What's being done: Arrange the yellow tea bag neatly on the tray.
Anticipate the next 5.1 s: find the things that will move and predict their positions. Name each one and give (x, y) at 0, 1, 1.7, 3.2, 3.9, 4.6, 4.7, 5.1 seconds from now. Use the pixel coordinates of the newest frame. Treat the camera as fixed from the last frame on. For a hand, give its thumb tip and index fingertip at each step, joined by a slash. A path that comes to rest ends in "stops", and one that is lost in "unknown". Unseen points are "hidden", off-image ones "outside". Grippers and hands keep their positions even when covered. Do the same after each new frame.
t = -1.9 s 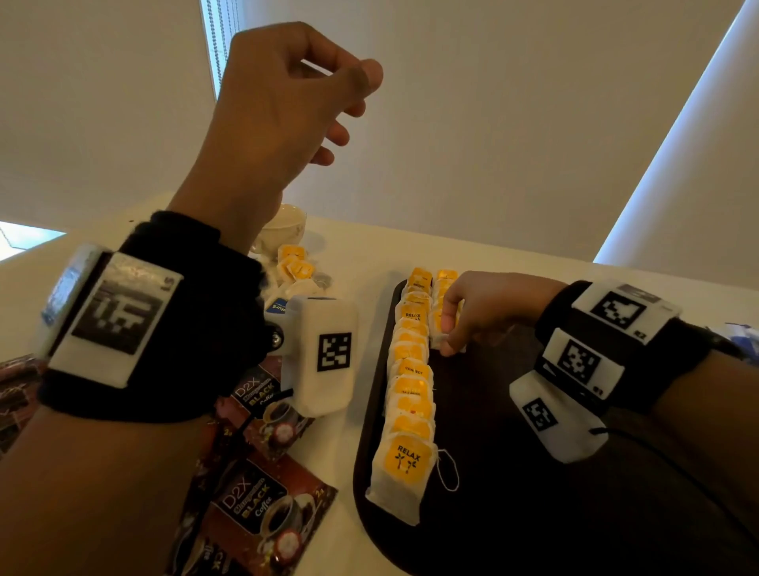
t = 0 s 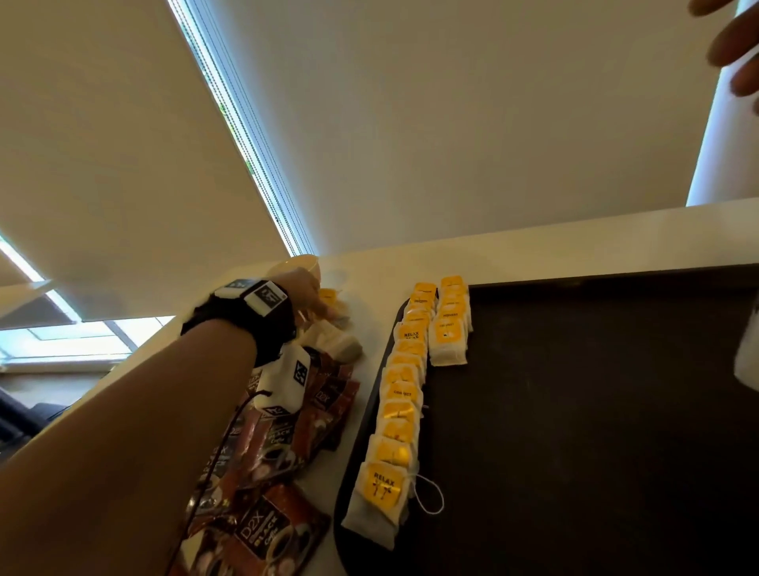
yellow-tagged tea bag: hidden (392, 293) (406, 262) (436, 358) (428, 364) (434, 364) stops
yellow-tagged tea bag marked TEA: hidden (395, 268) (399, 257) (311, 221) (325, 226) (367, 261) (376, 264) (386, 276)
yellow-tagged tea bag: hidden (391, 237) (388, 219) (284, 185) (298, 190) (350, 222) (359, 228) (368, 237)

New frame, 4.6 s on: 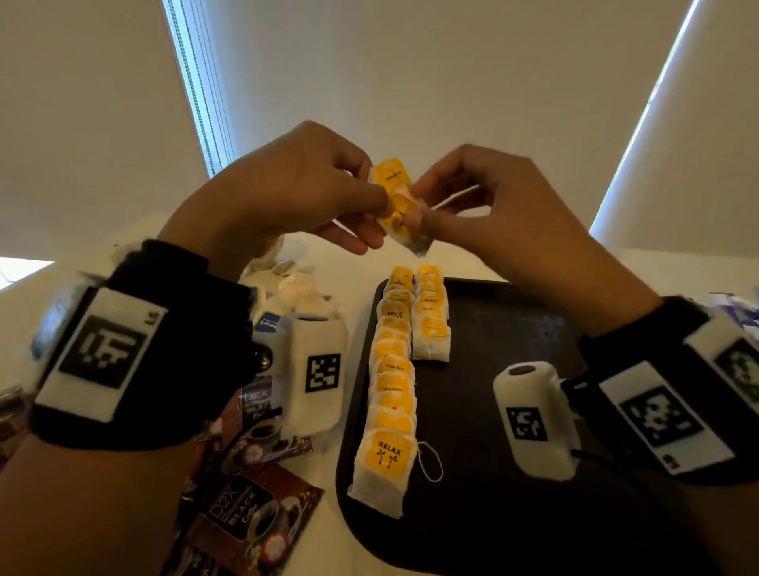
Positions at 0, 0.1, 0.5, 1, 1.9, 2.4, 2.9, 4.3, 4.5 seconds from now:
yellow-tagged tea bag marked TEA: (408, 223) (416, 228) (427, 242) (460, 244) (429, 353) (430, 352) (430, 355) (427, 349) (427, 349)
yellow-tagged tea bag: (390, 181) (398, 189) (396, 201) (391, 208) (398, 171) (404, 172) (404, 177) (443, 283) (467, 343)
left hand: (386, 202)/(382, 210) (398, 209)/(391, 220) (422, 202)/(414, 226) (404, 193)/(400, 213) (384, 160)/(385, 181) (391, 164)/(389, 184) (395, 169)/(393, 188) (425, 251)/(419, 262) (420, 245)/(415, 253)
right hand: (401, 208)/(411, 187) (406, 222)/(418, 199) (407, 232)/(420, 200) (442, 225)/(448, 219) (447, 344)/(439, 337) (435, 344)/(438, 324) (423, 367)/(420, 339) (438, 278)/(438, 274) (448, 335)/(452, 332)

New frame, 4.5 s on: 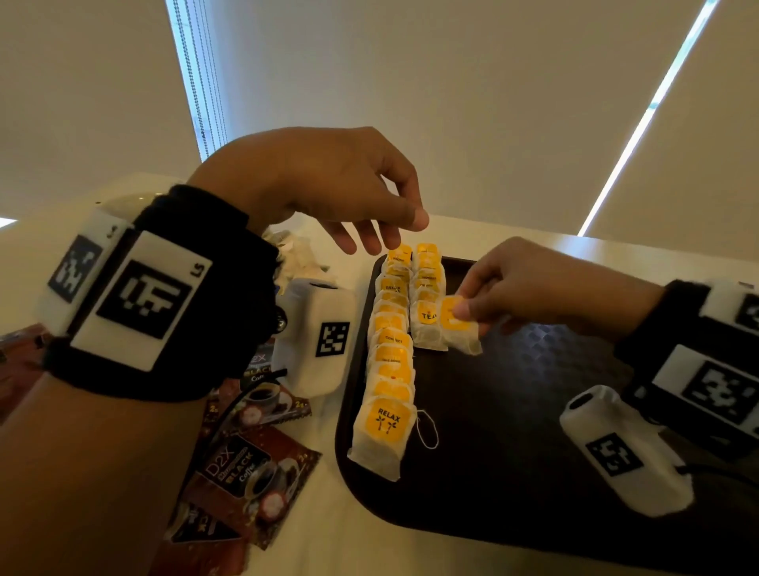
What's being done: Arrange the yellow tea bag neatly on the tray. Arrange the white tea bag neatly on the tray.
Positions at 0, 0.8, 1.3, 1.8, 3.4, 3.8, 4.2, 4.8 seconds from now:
yellow-tagged tea bag: (459, 324) (433, 340) (435, 322) (434, 331) (424, 336) stops
right hand: (450, 310)/(453, 308) (434, 335)/(431, 331) (431, 314)/(432, 307) (428, 323)/(429, 314) unknown

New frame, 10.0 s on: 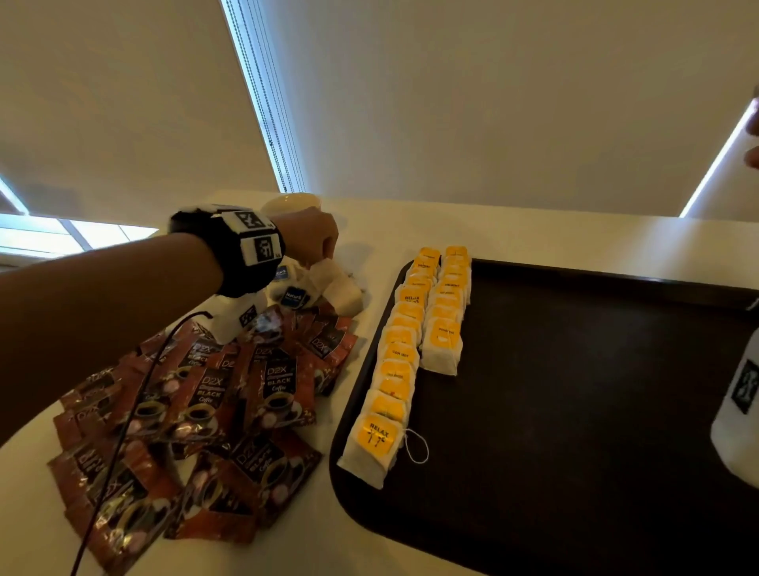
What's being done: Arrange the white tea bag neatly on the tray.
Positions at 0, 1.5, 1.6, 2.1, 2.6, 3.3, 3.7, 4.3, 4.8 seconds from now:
yellow-tagged tea bag: hidden outside outside (739, 99) (590, 227) (543, 261) (452, 389) hidden hidden

